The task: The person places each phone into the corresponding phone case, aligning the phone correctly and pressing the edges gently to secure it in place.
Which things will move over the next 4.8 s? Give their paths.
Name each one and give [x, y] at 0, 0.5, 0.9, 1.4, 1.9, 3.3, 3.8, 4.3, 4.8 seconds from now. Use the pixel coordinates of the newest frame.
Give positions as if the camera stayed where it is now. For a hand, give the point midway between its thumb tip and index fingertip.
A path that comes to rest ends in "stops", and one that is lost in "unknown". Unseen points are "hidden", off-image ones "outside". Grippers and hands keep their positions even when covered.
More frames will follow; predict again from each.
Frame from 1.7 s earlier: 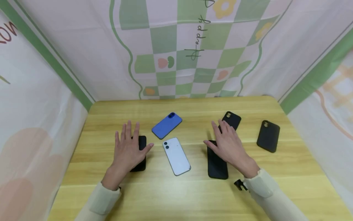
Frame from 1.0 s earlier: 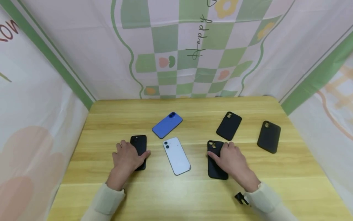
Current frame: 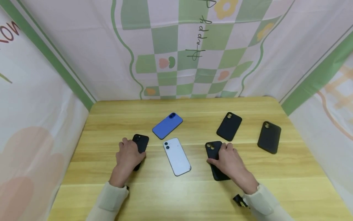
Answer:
black phone: [138, 152] [139, 151] [138, 152] [139, 152] [139, 150] [165, 140] [169, 142] [173, 144] [174, 143]
black phone case: [218, 161] [219, 160] [221, 159] [224, 159] [220, 153] [192, 126] [182, 127] [175, 129] [172, 134]
left hand: [145, 150] [145, 150] [144, 149] [145, 147] [147, 141] [171, 131] [171, 127] [171, 125] [173, 125]
right hand: [224, 153] [223, 155] [225, 151] [229, 154] [228, 148] [200, 123] [189, 122] [181, 124] [178, 128]

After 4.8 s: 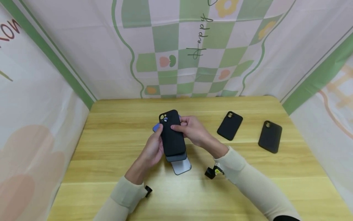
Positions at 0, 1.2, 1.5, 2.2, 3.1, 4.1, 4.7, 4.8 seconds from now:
black phone case: [172, 133] [174, 137] [174, 138] [174, 140] [175, 142] [176, 144] stops
left hand: [173, 124] [177, 129] [178, 129] [179, 131] [181, 134] stops
right hand: [178, 127] [186, 118] [185, 120] [186, 121] [185, 122] [186, 124] stops

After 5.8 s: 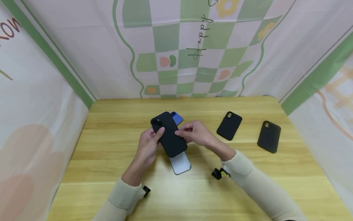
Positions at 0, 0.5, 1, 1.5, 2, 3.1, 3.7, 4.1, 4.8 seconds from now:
black phone: [169, 134] [165, 130] [165, 129] [167, 133] [168, 137] [164, 126] [164, 125] [165, 125] [166, 128]
black phone case: [169, 134] [165, 130] [165, 129] [167, 133] [168, 137] [164, 126] [164, 125] [165, 125] [166, 128]
left hand: [172, 126] [167, 122] [167, 123] [167, 127] [168, 132] [162, 122] [162, 121] [163, 122] [164, 124]
right hand: [183, 135] [184, 136] [185, 135] [187, 138] [190, 140] [187, 133] [184, 136] stops

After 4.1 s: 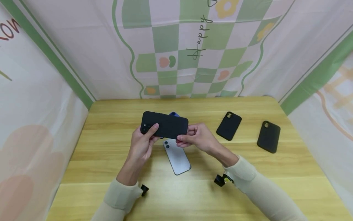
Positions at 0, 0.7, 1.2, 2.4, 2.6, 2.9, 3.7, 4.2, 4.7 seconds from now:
black phone: [164, 126] [165, 128] [168, 137] [158, 139] [153, 145] [147, 151] [142, 159] stops
black phone case: [164, 126] [165, 128] [168, 137] [158, 139] [153, 145] [147, 151] [142, 159] stops
left hand: [162, 122] [164, 124] [169, 131] [163, 137] [159, 142] [152, 147] [149, 157] [145, 158] [143, 158]
right hand: [185, 138] [186, 137] [185, 138] [173, 143] [169, 145] [161, 152] [156, 162] stops

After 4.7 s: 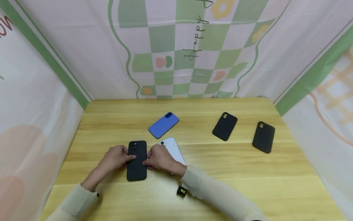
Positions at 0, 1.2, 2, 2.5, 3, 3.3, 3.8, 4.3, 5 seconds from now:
left hand: [139, 158] [146, 144] [172, 151] [177, 154] [182, 152] [186, 153] [182, 156] [179, 154] [179, 150]
right hand: [153, 165] [168, 145] [230, 127] [229, 128] [228, 130] [228, 130] [228, 129] [228, 128] [231, 127]

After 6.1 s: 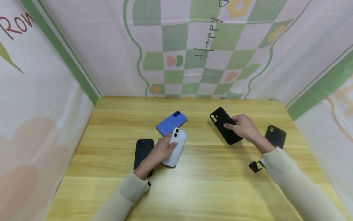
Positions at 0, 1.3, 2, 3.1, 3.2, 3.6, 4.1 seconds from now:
white phone: [175, 147] [182, 142] stops
black phone case: [226, 126] [199, 130] [190, 135] [184, 139] stops
left hand: [183, 139] [189, 133] [185, 126] [189, 130] [189, 130] [189, 130] [191, 132]
right hand: [232, 126] [205, 128] [196, 133] [191, 138] [192, 139] [198, 136] [200, 126]

